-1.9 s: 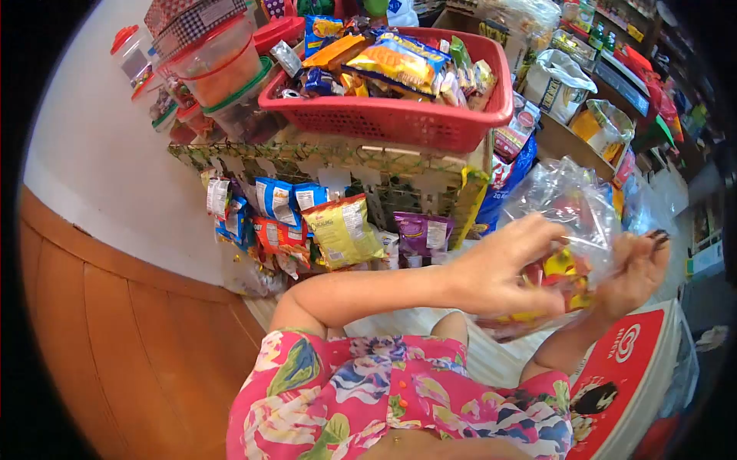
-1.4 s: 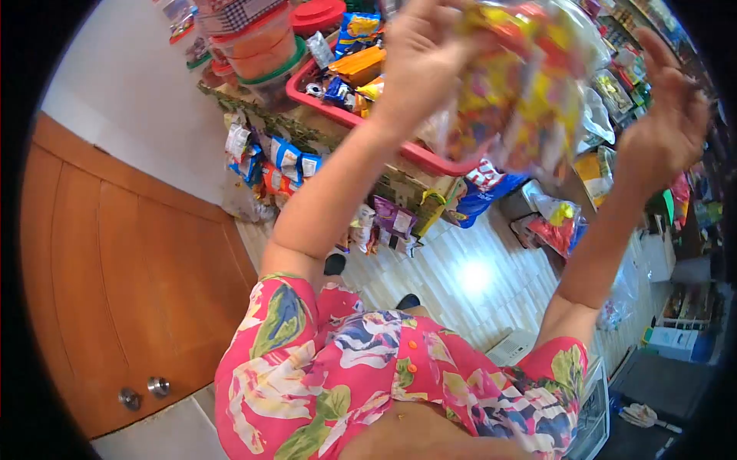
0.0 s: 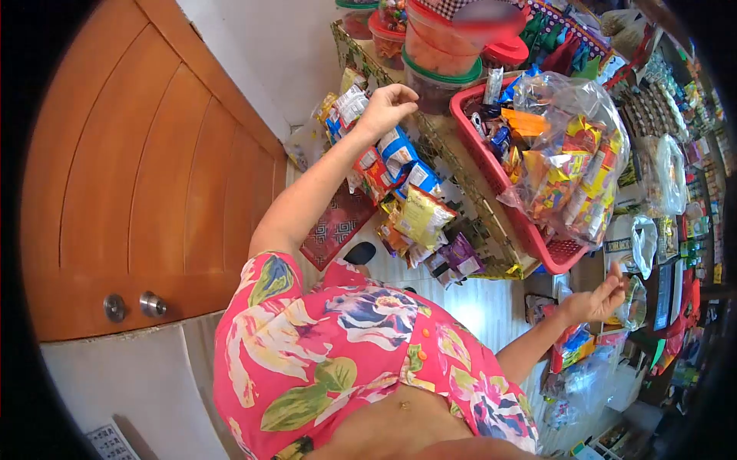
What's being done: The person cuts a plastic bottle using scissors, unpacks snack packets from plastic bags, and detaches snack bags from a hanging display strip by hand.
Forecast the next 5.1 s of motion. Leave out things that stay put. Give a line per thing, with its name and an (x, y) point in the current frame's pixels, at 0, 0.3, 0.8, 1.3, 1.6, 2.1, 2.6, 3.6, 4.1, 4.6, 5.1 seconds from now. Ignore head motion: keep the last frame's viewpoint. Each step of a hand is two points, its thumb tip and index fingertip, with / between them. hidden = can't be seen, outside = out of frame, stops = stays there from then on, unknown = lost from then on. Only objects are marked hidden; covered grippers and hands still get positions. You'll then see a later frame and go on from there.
white translucent plastic bag: (304, 146) (304, 146) (304, 146) (304, 146) (304, 146) (304, 146) (304, 146) (304, 146) (291, 154) (282, 141) (272, 144)
small metal cutter: (623, 270) (602, 294) (600, 290) hidden hidden hidden hidden hidden hidden hidden hidden
left hand: (416, 106)/(417, 99) (422, 98)/(423, 93) (405, 94)/(404, 89) (354, 43)/(342, 41) (338, 24)/(333, 24) (328, 19)/(334, 23) (324, 21)/(332, 23) (306, 75)/(298, 75) (304, 122)/(298, 114) (267, 108)/(271, 110) (243, 115)/(248, 117)
right hand: (615, 276)/(614, 268) (598, 289)/(590, 285) (595, 286)/(588, 284) (562, 271)/(571, 263) (552, 271)/(568, 279) (555, 261)/(573, 272) (565, 279)/(575, 283) (577, 283)/(575, 281) (511, 149)/(513, 146) (478, 153)/(477, 150) (458, 166)/(459, 163)

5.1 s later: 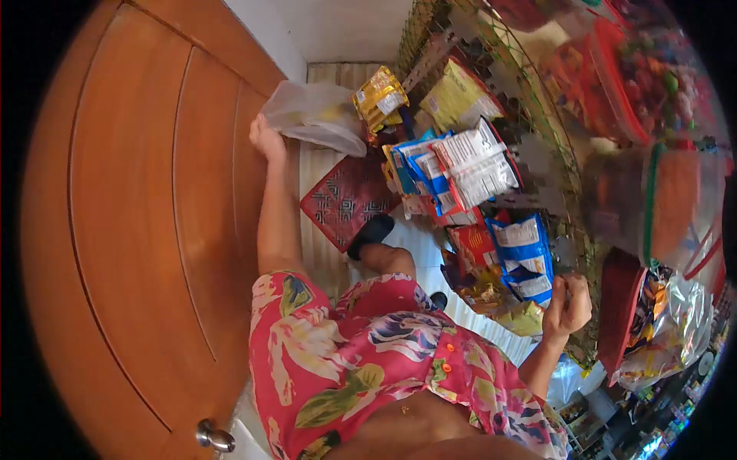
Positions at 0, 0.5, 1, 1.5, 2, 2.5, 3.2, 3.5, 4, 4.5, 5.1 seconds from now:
white translucent plastic bag: (317, 117) (338, 161) (354, 175) (377, 210) (397, 272) (427, 338) (481, 320) (509, 343) (510, 302) (500, 287) (493, 288)
small metal cutter: hidden hidden hidden hidden (481, 276) (499, 261) (525, 314) (531, 326) (538, 342) (520, 321) (514, 299)
left hand: (256, 127)/(265, 126) (277, 157)/(285, 154) (321, 198)/(313, 196) (331, 175)/(338, 176) (352, 230)/(364, 223) (359, 335)/(339, 316) (556, 358)/(579, 340) (592, 346)/(595, 341) (529, 268)/(526, 270) (517, 258)/(512, 260) (485, 279)/(490, 267)
right hand: (566, 284)/(569, 285) (503, 294)/(509, 294) (497, 304)/(503, 305) (483, 297)/(488, 299) (471, 282)/(472, 280) (494, 264)/(491, 253) (554, 375)/(556, 366) (560, 412)/(562, 406) (538, 338)/(535, 337) (519, 318)/(516, 318) (511, 299)/(508, 300)

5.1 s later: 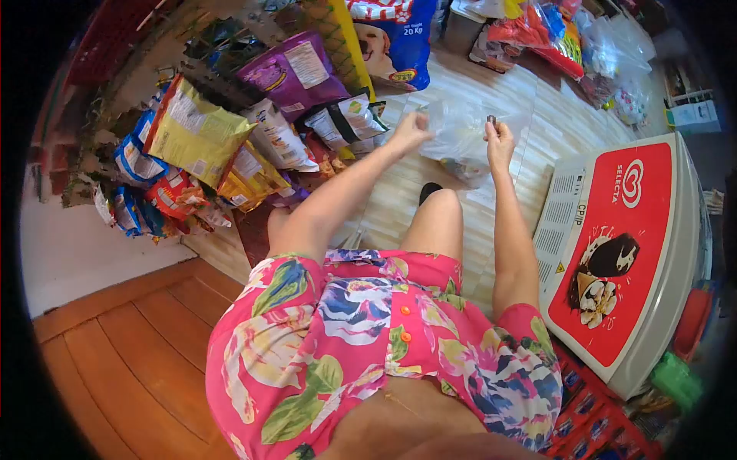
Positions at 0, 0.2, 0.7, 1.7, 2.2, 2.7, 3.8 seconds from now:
clear plastic bag: hidden hidden hidden hidden hidden outside (425, 179)
white translucent plastic bag: (461, 140) (531, 188) stops
small metal cutter: (491, 120) (477, 117) (449, 124) (425, 143) (492, 160) (571, 187) (474, 144)
left hand: (433, 136)/(423, 122) (389, 208)/(387, 197) (386, 280)/(389, 271) (294, 235)/(286, 202) unknown
right hand: (487, 122)/(487, 129) (474, 120)/(474, 125) (447, 128)/(451, 134) (422, 151)/(422, 157) unknown

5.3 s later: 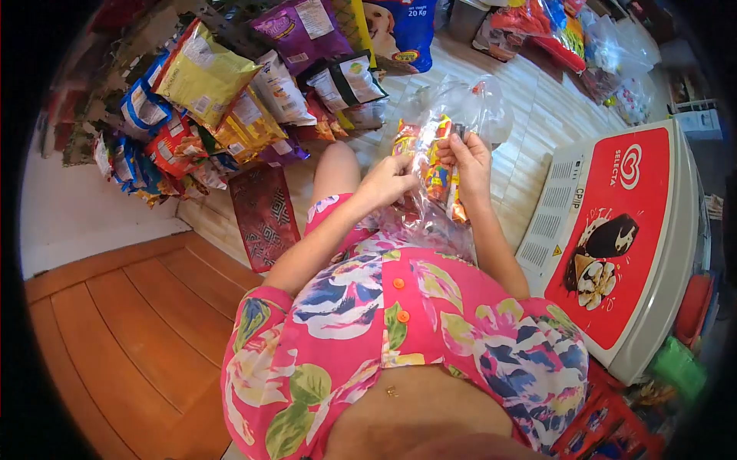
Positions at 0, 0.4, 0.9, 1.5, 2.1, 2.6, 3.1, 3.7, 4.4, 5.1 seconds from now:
small metal cutter: (458, 131) (464, 128) (456, 110) (453, 106) (426, 122) (436, 130) (432, 136) (416, 115) (422, 123) (452, 129)
yellow-orange snack packet: hidden hidden (417, 184) (419, 188) (416, 189) (416, 189) (416, 189) (416, 189) (416, 189) (426, 201)
yellow-orange snack packet: hidden hidden (458, 187) (457, 182) (448, 181) (456, 162) (475, 171) hidden hidden hidden
yellow-orange snack packet: hidden hidden (481, 200) (479, 203) (474, 202) (482, 184) (477, 185) (477, 185) hidden hidden
left hand: (420, 175)/(411, 173) (433, 124)/(415, 119) (445, 172)/(441, 163) (419, 165)/(417, 140) (418, 122)/(421, 123) (432, 130)/(432, 133) (423, 134)/(424, 136) (414, 119)/(412, 120) (419, 130)/(418, 129) (423, 164)/(422, 168)
right hand: (456, 134)/(449, 142) (465, 132)/(456, 139) (459, 115)/(459, 123) (453, 113)/(450, 121) (428, 128)/(429, 132) (465, 80)/(470, 93) (608, 104)/(619, 105) (685, 298)/(689, 305) (421, 136)/(420, 108) (443, 133)/(445, 133)

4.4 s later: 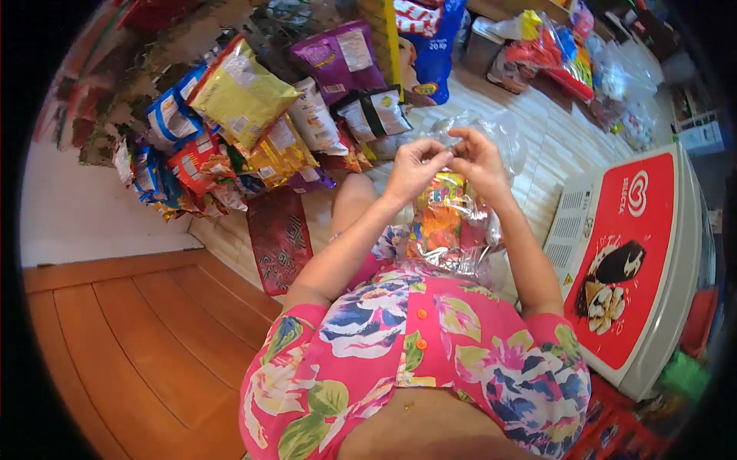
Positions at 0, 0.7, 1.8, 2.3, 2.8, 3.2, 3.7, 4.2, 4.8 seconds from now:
clear plastic bag: (455, 207) (463, 208) (474, 218) (489, 213) (470, 195) (450, 201) (460, 209) (461, 199) (465, 192)
small metal cutter: (450, 149) (480, 157) (479, 156) (548, 158) hidden hidden hidden hidden hidden
yellow-orange snack packet: (438, 216) (449, 228) (461, 226) (444, 223) (416, 192) (347, 244) (360, 257) (377, 252) (377, 252)
yellow-orange snack packet: hidden hidden hidden (472, 189) (470, 155) (456, 167) (449, 192) (459, 187) (432, 172)
yellow-orange snack packet: hidden hidden hidden (496, 199) (498, 191) (500, 185) (491, 179) (498, 174) (504, 181)
left hand: (447, 156)/(446, 155) (449, 191)/(447, 195) (462, 201)/(456, 187) (428, 206)/(419, 184) (402, 166)/(399, 165) (367, 210)/(367, 195) (370, 253)/(381, 213) (383, 230)/(392, 199) (376, 118)/(376, 97)
right hand: (449, 162)/(450, 135) (471, 161)/(472, 161) (476, 162)/(467, 169) (546, 162)/(531, 167) (461, 163)/(455, 173) (450, 173)/(444, 185) (449, 182)/(443, 194) (442, 160)/(436, 160) (424, 163)/(422, 165)

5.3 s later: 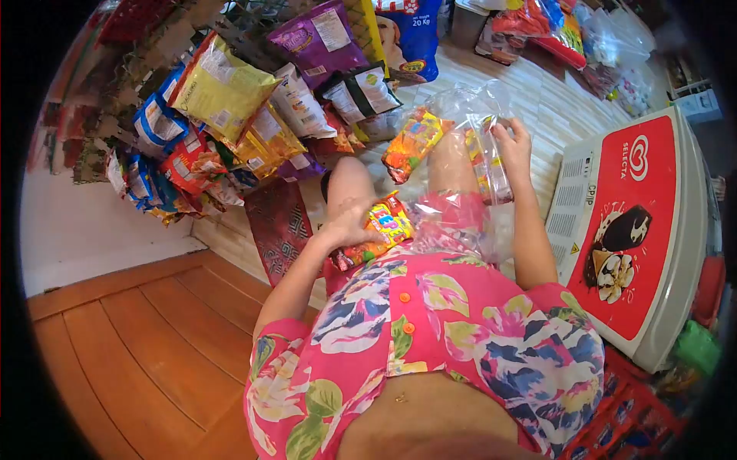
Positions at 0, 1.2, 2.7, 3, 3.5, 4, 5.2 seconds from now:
clear plastic bag: (466, 167) (444, 161) (441, 124) (442, 128) (490, 134) (451, 173) (330, 220)
yellow-orange snack packet: (374, 230) (401, 176) hidden hidden hidden hidden hidden
yellow-orange snack packet: (415, 144) (430, 127) hidden hidden hidden hidden (383, 147)
yellow-orange snack packet: (486, 164) (454, 149) hidden hidden hidden hidden (416, 155)
left hand: (381, 239)/(377, 201) (406, 154)/(406, 152) (429, 157)/(407, 133) (427, 168)/(411, 141) (480, 162)/(485, 137) (421, 169)/(430, 142) (325, 243)/(302, 215)
right hand: (498, 124)/(499, 124) (471, 104)/(470, 107) (471, 89)/(473, 96) (470, 100)/(470, 105) (634, 197)/(636, 194) (517, 129)/(519, 125) outside

